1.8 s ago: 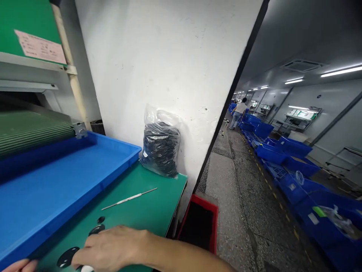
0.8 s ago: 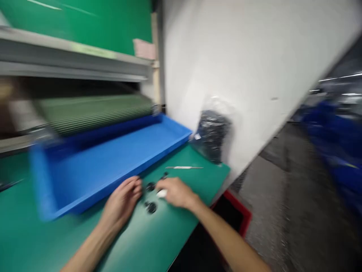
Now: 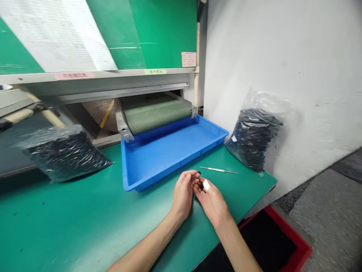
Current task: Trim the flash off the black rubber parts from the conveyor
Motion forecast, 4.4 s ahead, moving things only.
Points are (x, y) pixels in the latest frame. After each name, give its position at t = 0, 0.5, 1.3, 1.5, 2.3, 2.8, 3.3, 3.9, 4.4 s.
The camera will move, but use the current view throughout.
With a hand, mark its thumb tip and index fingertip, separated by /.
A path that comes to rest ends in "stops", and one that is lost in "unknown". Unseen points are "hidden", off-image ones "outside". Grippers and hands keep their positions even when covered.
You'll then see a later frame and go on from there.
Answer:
left hand: (193, 174)/(197, 175) (258, 223)/(276, 220) (179, 180)/(181, 178) (186, 180)/(189, 178) (182, 178)/(184, 176) (187, 179)/(190, 184) (186, 180)/(189, 181) (185, 181)/(188, 176) (182, 177)/(186, 176)
right hand: (204, 180)/(200, 178) (271, 208)/(257, 204) (264, 203)/(259, 195) (224, 180)/(218, 175) (191, 181)/(184, 176) (193, 181)/(188, 176) (191, 185)/(188, 180) (186, 191)/(189, 192) (191, 180)/(190, 179)

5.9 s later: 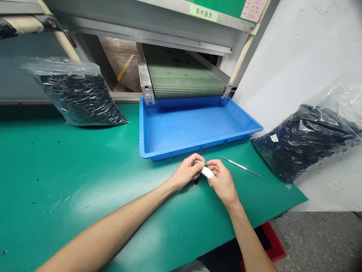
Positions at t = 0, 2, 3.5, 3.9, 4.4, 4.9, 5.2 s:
large black rubber disc: (205, 165) (205, 166) (198, 159) (196, 165) hidden hidden hidden
left hand: (207, 162)/(203, 164) (206, 162)/(204, 166) (199, 153)/(200, 153) (202, 158)/(202, 154) (200, 154)/(201, 157) (208, 163)/(207, 164) (209, 163)/(206, 166)

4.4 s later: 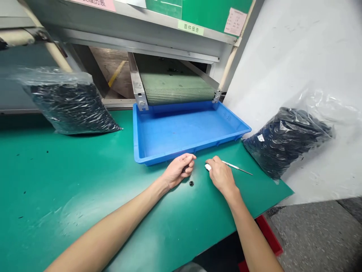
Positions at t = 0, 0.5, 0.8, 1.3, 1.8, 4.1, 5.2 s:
slim metal trimming tool: (234, 167) (234, 167) (234, 167) (234, 167) (234, 167) (234, 167) (227, 164)
large black rubber disc: (208, 169) (204, 169) (204, 166) (200, 168) (196, 165) hidden hidden
small black rubber cap: (191, 184) (191, 184) (191, 184) (191, 184) (191, 184) hidden (194, 176)
left hand: (193, 157)/(194, 159) (201, 165)/(201, 166) (202, 165)/(200, 168) (202, 163)/(198, 171) (198, 161)/(197, 166) outside (194, 179)/(196, 177)
right hand: (214, 166)/(206, 164) (209, 165)/(207, 168) (208, 165)/(206, 164) (201, 172)/(201, 169) (218, 164)/(215, 159) (234, 188)/(229, 189) (231, 171)/(223, 162)

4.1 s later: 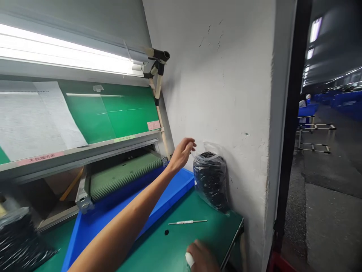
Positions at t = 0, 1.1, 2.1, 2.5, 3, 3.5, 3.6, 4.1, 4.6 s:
slim metal trimming tool: (188, 222) (179, 228) (173, 262) (175, 263) (175, 264) outside outside (168, 263) (161, 260)
small black rubber cap: hidden outside outside outside outside (131, 271) stops
left hand: (192, 144)/(196, 145) outside/(144, 269) outside/(143, 264) outside/(141, 269) outside/(138, 270) outside/(138, 269) outside/(137, 267) (132, 267)/(138, 261) outside/(135, 265)
right hand: (192, 256)/(188, 260) (182, 234)/(173, 228) (153, 271)/outside (154, 271)/outside (150, 271)/outside outside outside outside (142, 268)/(137, 267)

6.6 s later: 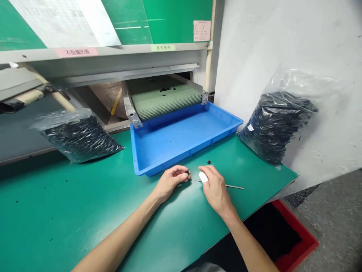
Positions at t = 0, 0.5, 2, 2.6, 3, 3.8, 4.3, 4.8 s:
slim metal trimming tool: (225, 185) (225, 185) (225, 185) (225, 183) (222, 178) (227, 181) (225, 183) (209, 177)
small black rubber cap: (188, 173) (212, 177) hidden hidden hidden hidden hidden hidden
small black rubber cap: (209, 162) (209, 162) (205, 165) (194, 168) (196, 170) stops
left hand: (189, 175)/(187, 171) (211, 180)/(214, 178) (193, 165)/(196, 167) (192, 169)/(196, 165) (194, 170)/(197, 169) stops
right hand: (206, 177)/(197, 170) (218, 171)/(212, 171) (211, 167)/(202, 165) (210, 181)/(204, 184) (208, 176)/(202, 175) (209, 176)/(200, 174) (207, 176)/(200, 177) (206, 177)/(198, 176)

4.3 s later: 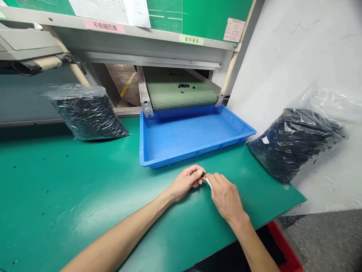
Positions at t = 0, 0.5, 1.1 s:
slim metal trimming tool: (229, 192) (214, 182) (234, 177)
right hand: (214, 181)/(205, 180) (211, 181)/(203, 179) (208, 172)/(203, 170)

